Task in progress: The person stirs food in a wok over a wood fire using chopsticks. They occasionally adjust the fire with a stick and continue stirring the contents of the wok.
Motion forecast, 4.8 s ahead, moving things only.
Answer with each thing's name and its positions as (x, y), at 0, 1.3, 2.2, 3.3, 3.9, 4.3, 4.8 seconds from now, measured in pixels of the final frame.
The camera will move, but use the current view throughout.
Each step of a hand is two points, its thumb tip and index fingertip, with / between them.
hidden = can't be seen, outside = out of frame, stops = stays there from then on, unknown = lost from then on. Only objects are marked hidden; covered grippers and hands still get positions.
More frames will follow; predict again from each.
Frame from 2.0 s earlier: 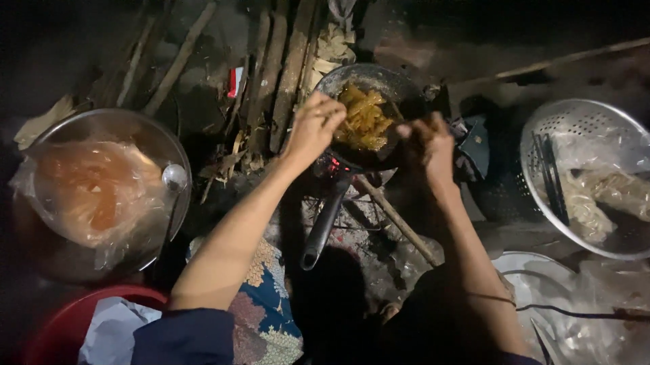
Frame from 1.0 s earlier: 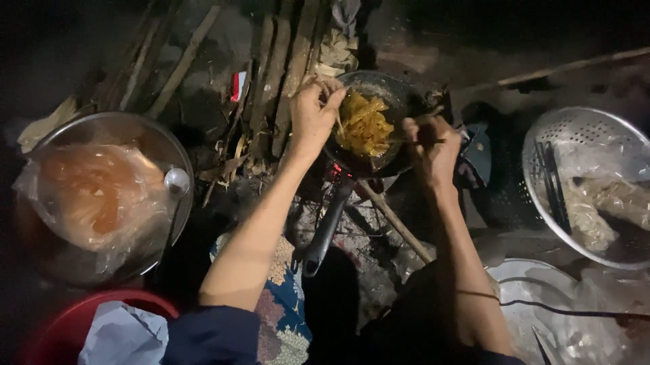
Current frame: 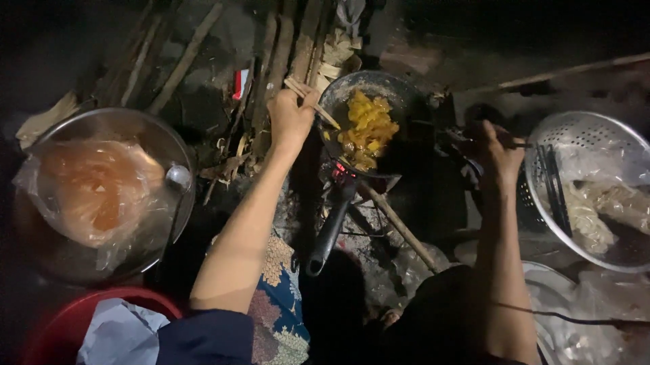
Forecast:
pair of light wooden chopsticks: (315, 105) (325, 117) (324, 101) (324, 99) (326, 104) (329, 98) (322, 99)
pair of long wooden chopsticks: (485, 143) (445, 140) (419, 136) (405, 130) (448, 134) (448, 135) (453, 140)
left hand: (313, 92)/(315, 98) (330, 103)/(331, 115) (323, 90)/(327, 97) (328, 92)/(328, 103) (333, 96)/(332, 116) (330, 85)/(333, 93) (322, 84)/(324, 101)
right hand: (466, 122)/(471, 128) (455, 130)/(459, 132) (428, 116)/(432, 127) (425, 112)/(417, 118) (454, 121)/(455, 126) (473, 114)/(456, 126) (447, 122)/(447, 128)

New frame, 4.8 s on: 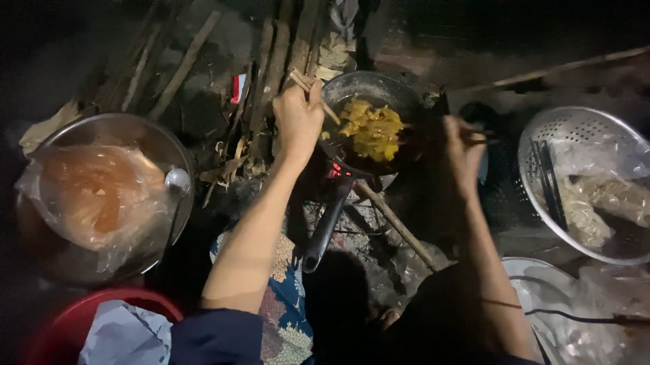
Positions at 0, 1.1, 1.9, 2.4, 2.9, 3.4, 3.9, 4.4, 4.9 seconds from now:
pair of light wooden chopsticks: (317, 98) (323, 111) (317, 107) (317, 91) (326, 103) (317, 93) (320, 94) (312, 97) (321, 97)
pair of long wooden chopsticks: (447, 136) (454, 139) (418, 135) (437, 132) (430, 143) (438, 124) (440, 120) (457, 133) (440, 123)
left hand: (316, 84)/(319, 101) (327, 99)/(329, 113) (314, 94)/(316, 110) (313, 79)/(319, 88) (328, 91)/(333, 102) (310, 84)/(314, 96) (316, 85)/(322, 96) (306, 82)/(311, 105) (323, 85)/(328, 99)
right hand: (440, 118)/(441, 125) (453, 119)/(457, 128) (423, 119)/(420, 122) (457, 114)/(454, 120) (451, 121)/(449, 133) (451, 111)/(457, 101) (452, 114)/(455, 119) (467, 113)/(461, 121) (454, 106)/(458, 112)

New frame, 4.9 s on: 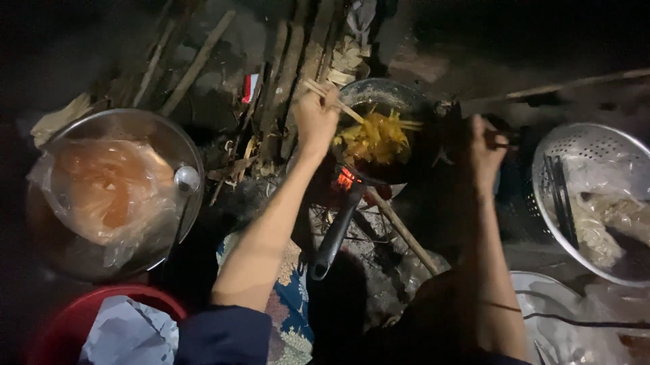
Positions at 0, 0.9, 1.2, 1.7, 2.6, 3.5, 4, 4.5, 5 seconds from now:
pair of light wooden chopsticks: (335, 101) (337, 99) (333, 109) (338, 99) (339, 113) (332, 112) (333, 100) (333, 103) (342, 119)
pair of long wooden chopsticks: (452, 132) (448, 134) (420, 139) (447, 138) (466, 138) (479, 146) (451, 141) (461, 147) (441, 148)
left hand: (337, 90)/(341, 103) (328, 82)/(336, 89) (326, 97)/(329, 114) (333, 85)/(340, 92) (339, 99)/(340, 110) (341, 100)/(338, 117) (332, 86)/(339, 98) (331, 88)/(335, 104) (346, 104)/(348, 114)
right hand: (466, 116)/(470, 122) (477, 121)/(457, 125) (440, 122)/(433, 127) (479, 120)/(456, 130) (459, 130)/(461, 124) (472, 130)/(471, 121) (468, 124)/(468, 117) (464, 129)/(461, 126) (455, 132)/(453, 125)

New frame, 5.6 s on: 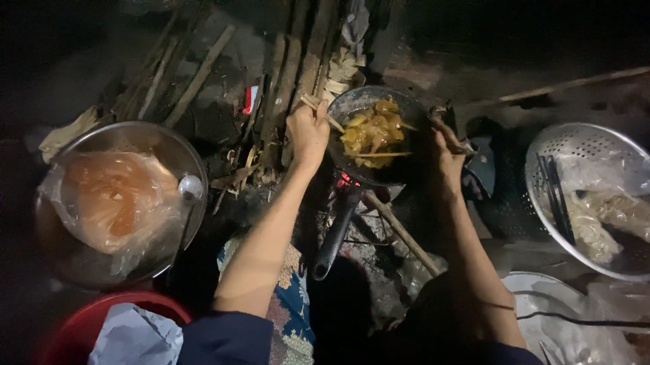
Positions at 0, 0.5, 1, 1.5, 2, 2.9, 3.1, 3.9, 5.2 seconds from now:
pair of long wooden chopsticks: (421, 144) (429, 152) (441, 128) (429, 130) (429, 127) (443, 131) (440, 131) (427, 148) (441, 142)
yellow food pieces: (372, 133) (373, 138) (375, 130) (374, 134) (372, 138) stops
right hand: (434, 127)/(433, 118) (454, 144)/(460, 132) (461, 119)/(458, 107) (433, 116)/(431, 116) (430, 113)/(428, 115) (450, 117)/(451, 131) (449, 118)/(456, 132) (440, 130)/(441, 134) (439, 125)/(442, 133)

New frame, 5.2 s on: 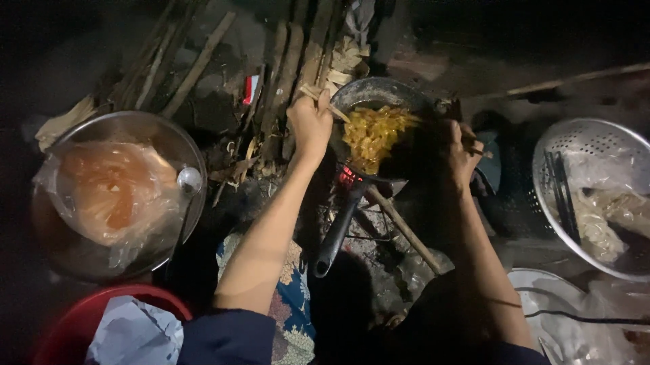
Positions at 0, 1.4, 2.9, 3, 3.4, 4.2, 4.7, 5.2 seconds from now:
pair of long wooden chopsticks: (447, 135) (447, 132) (448, 139) (455, 135) (438, 123) (459, 136) (447, 119) (438, 143)
left hand: (322, 91)/(324, 110) (335, 89)/(337, 98) (328, 93)/(336, 99) (323, 87)/(332, 94) (325, 90)/(325, 114) (336, 95)/(338, 113) (326, 79)/(334, 90) (335, 97)/(337, 109)
right hand: (445, 118)/(448, 126) (471, 116)/(474, 127) (471, 112)/(458, 126) (481, 112)/(477, 125) (430, 122)/(428, 120) (460, 130)/(459, 123) (473, 109)/(477, 110) (454, 125)/(462, 133)

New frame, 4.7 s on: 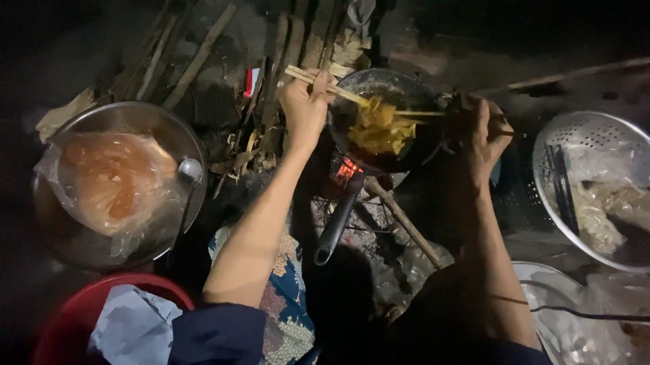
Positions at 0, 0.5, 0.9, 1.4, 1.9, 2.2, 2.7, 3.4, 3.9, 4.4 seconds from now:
pair of light wooden chopsticks: (327, 86) (337, 105) (329, 87) (330, 100) (337, 95) (338, 112) (324, 92) (328, 88) (328, 101) (323, 94)
pair of long wooden chopsticks: (447, 114) (438, 138) (453, 122) (460, 131) (456, 131) (456, 135) (449, 131) (442, 120) (424, 128) (447, 125)
left hand: (326, 71)/(334, 82) (335, 90)/(337, 103) (329, 74)/(335, 80) (330, 82)/(329, 113) (336, 81)/(343, 94) (348, 100)/(345, 113) (325, 80)/(332, 94) (329, 75)/(330, 92) (325, 88)/(330, 101) (321, 78)/(325, 91)
right hand: (472, 103)/(477, 104) (454, 119)/(461, 128) (475, 111)/(479, 109) (479, 109)/(475, 113) (471, 114)/(477, 120) (454, 121)/(462, 125) (467, 111)/(469, 106) (467, 107)/(466, 93) (440, 108)/(438, 102) (482, 110)/(483, 103)

